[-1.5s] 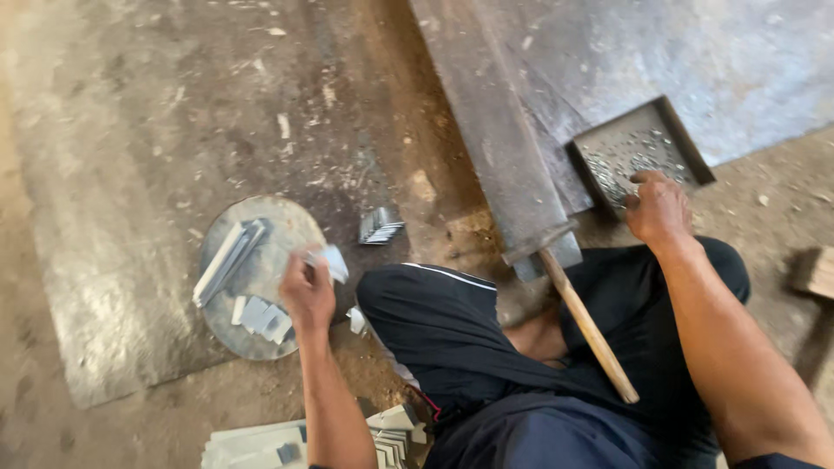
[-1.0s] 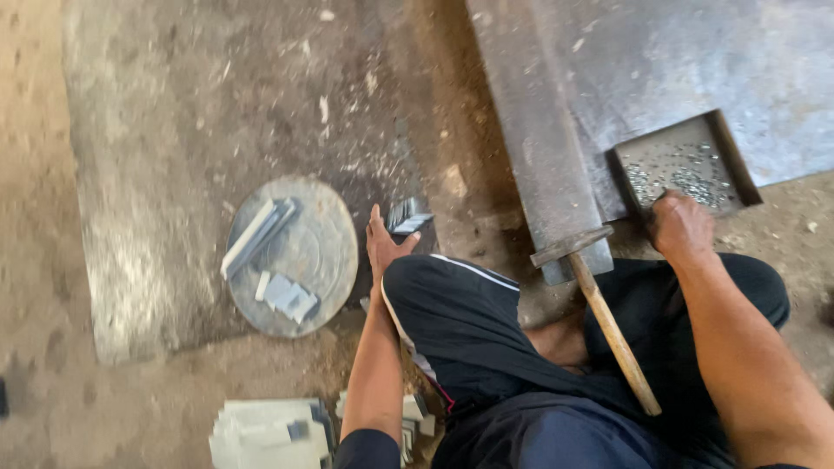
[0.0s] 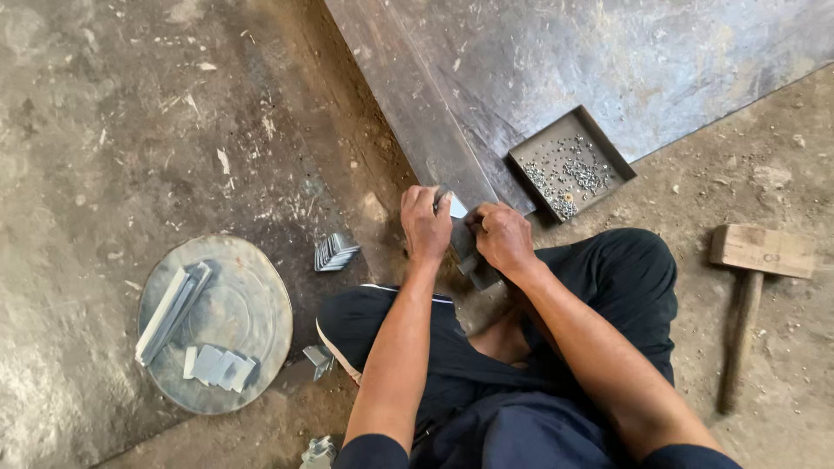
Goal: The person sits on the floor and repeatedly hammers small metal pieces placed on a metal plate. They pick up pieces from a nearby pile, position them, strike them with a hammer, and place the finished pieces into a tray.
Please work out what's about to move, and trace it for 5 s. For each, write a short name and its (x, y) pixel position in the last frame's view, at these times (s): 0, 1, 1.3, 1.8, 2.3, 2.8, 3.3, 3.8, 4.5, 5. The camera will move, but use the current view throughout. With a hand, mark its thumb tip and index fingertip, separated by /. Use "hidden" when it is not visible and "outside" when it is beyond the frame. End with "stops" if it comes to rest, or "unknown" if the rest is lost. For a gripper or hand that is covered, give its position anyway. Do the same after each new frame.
metal hammer with wooden handle: (511, 284) (499, 252) (496, 251) (569, 299) (526, 298) (526, 298) (526, 298) (526, 298) (521, 290) (509, 257)
small bent metal piece: (451, 203) (462, 216) (462, 217) (464, 217) (458, 205) (447, 210) (458, 212) (459, 211) (463, 214) (464, 217)
left hand: (449, 194)/(439, 187) (458, 207)/(454, 198) (459, 206)/(454, 198) (458, 206)/(455, 203) (450, 203)/(447, 194) (457, 206)/(452, 201) (456, 205)/(452, 195) (453, 206)/(449, 196) (460, 209)/(456, 199) (460, 211)/(457, 201)
right hand: (476, 225)/(473, 220) (522, 285)/(539, 307) (518, 286)/(532, 303) (540, 314)/(531, 327) (535, 282)/(542, 280) (550, 199)/(543, 193) (571, 178)/(570, 174) (512, 227)/(512, 222) (502, 301)/(530, 287) (527, 289)/(541, 315)

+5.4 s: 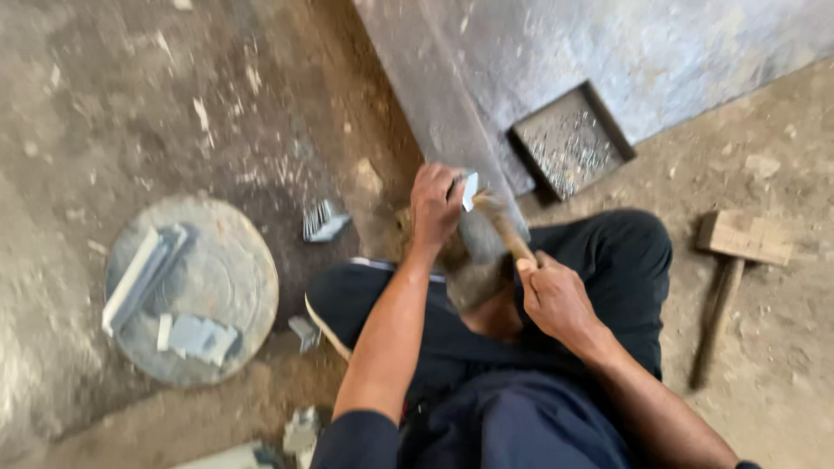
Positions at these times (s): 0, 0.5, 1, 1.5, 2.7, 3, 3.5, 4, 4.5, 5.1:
metal hammer with wooden handle: (506, 231) (570, 261) (518, 270) (517, 282) stops
stack of bent metal pieces: (325, 221) (325, 221) (325, 221) (325, 221) (369, 180) (389, 176) (384, 181) stops
small bent metal piece: (467, 190) (467, 190) (460, 181) (285, 285) hidden hidden hidden hidden hidden hidden
small bent metal piece: hidden hidden hidden hidden hidden hidden (363, 185) (369, 186) (465, 188) (455, 179)
left hand: (463, 181)/(463, 172) (463, 182)/(462, 176) (452, 172)/(455, 155) (288, 284)/(286, 273) (376, 202)/(381, 183) (376, 207)/(396, 168) (374, 201)/(374, 140) (368, 188)/(378, 147) (463, 177)/(456, 167) (450, 172)/(443, 165)
right hand: (520, 262)/(534, 284) (555, 292)/(537, 304) (524, 280)/(533, 307) (571, 172)/(575, 166) (569, 175)/(571, 174) (565, 172)/(568, 172) (559, 187)/(562, 177) (554, 184)/(551, 174) (563, 163)/(569, 171) (515, 198)/(511, 191)

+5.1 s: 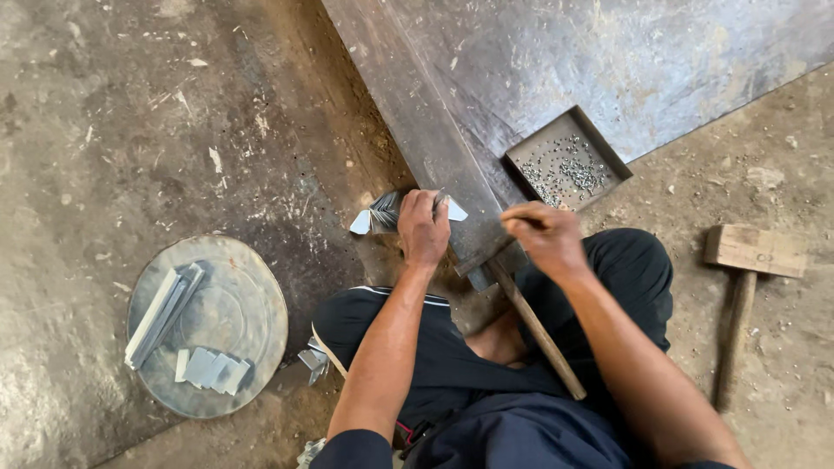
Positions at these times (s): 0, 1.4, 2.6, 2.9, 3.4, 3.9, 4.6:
metal hammer with wooden handle: (520, 306) (500, 254) (515, 292) (519, 295) (519, 295) (519, 295) (515, 289)
right hand: (510, 224)/(506, 218) (516, 283)/(529, 306) (529, 295)/(532, 334) (557, 209)/(555, 199) (539, 193)/(541, 189) (504, 220)/(505, 216) (507, 309)/(524, 306)

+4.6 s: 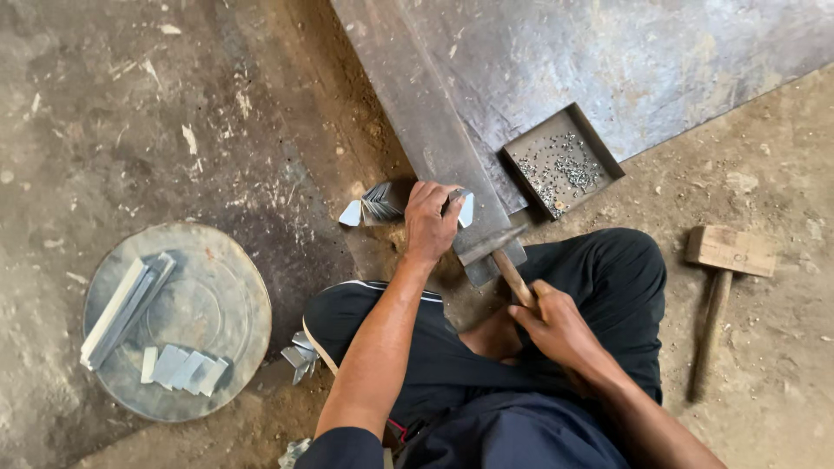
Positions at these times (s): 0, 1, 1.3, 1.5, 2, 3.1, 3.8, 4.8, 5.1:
metal hammer with wooden handle: (519, 287) (510, 251) (575, 297) (506, 247) (526, 304) (526, 304) (526, 304) (525, 255) (520, 249)
small bent metal piece: (463, 208) (465, 208) (466, 212) (464, 210) (396, 192) hidden hidden hidden hidden
small bent metal piece: (352, 212) (352, 212) (352, 212) (352, 212) hidden (316, 205) (461, 192) (463, 207) (461, 210)
left hand: (461, 200)/(459, 190) (462, 202)/(461, 196) (463, 204)/(461, 198) (459, 202)/(459, 196) (406, 184)/(402, 173) (324, 208)/(317, 206) (452, 198)/(460, 185) (454, 198)/(454, 186) (452, 204)/(453, 192)
right hand: (510, 307)/(526, 304) (525, 277)/(515, 313) (555, 314)/(536, 327) (514, 276)/(521, 297) (552, 236)/(545, 232) (582, 200)/(583, 195) (479, 232)/(482, 233) (545, 297)/(547, 321) (540, 291)/(546, 315)

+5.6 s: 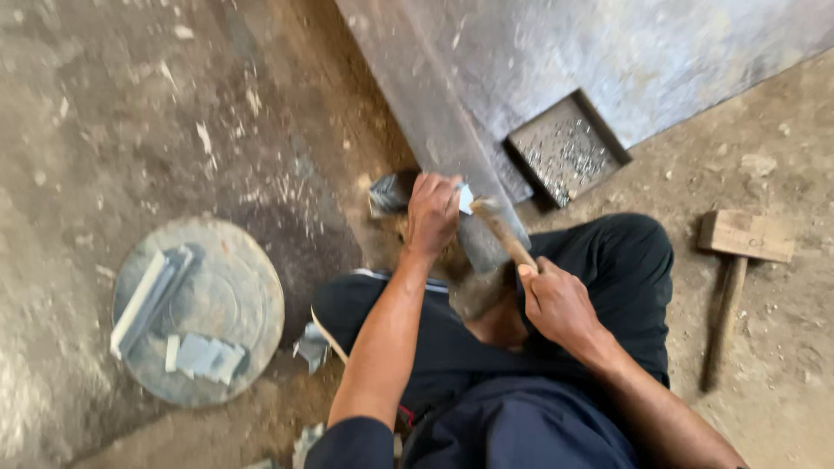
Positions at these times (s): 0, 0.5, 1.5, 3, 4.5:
metal hammer with wooden handle: (504, 236) (544, 260) (529, 283) (516, 264) (558, 234)
small bent metal piece: (464, 198) (466, 197) (446, 191) (458, 187) (458, 188)
right hand: (522, 269)/(537, 293) (542, 293)/(526, 298) (550, 174)/(550, 173) (505, 290)/(524, 279) (524, 271)/(521, 274)

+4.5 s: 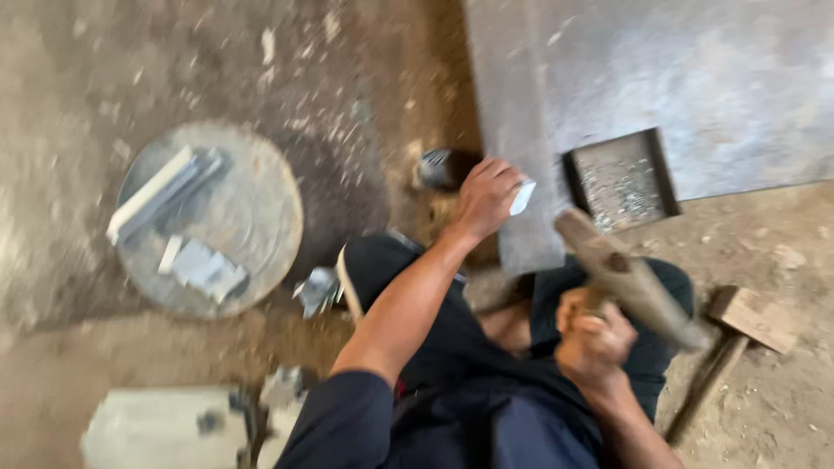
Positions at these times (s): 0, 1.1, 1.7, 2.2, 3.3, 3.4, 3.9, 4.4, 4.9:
metal hammer with wooden handle: (623, 279) (565, 307) (565, 307) (565, 307) (570, 248) (566, 249) (561, 237) (550, 246) (549, 247)
small bent metal piece: hidden hidden (408, 187) (503, 169) (520, 198) stops
left hand: (520, 190)/(523, 183) (366, 205)/(353, 181) (403, 186)/(410, 168) (501, 161)/(494, 156) (518, 188)/(519, 177) (519, 188)/(520, 177) (517, 188)/(516, 182) stops
right hand: (573, 302)/(567, 303) (592, 224)/(595, 216) (624, 211)/(623, 211) (519, 211)/(523, 213) (571, 289)/(570, 313) (568, 285)/(570, 312) (557, 281)/(547, 309) (557, 281)/(562, 301) (548, 286)/(558, 311)

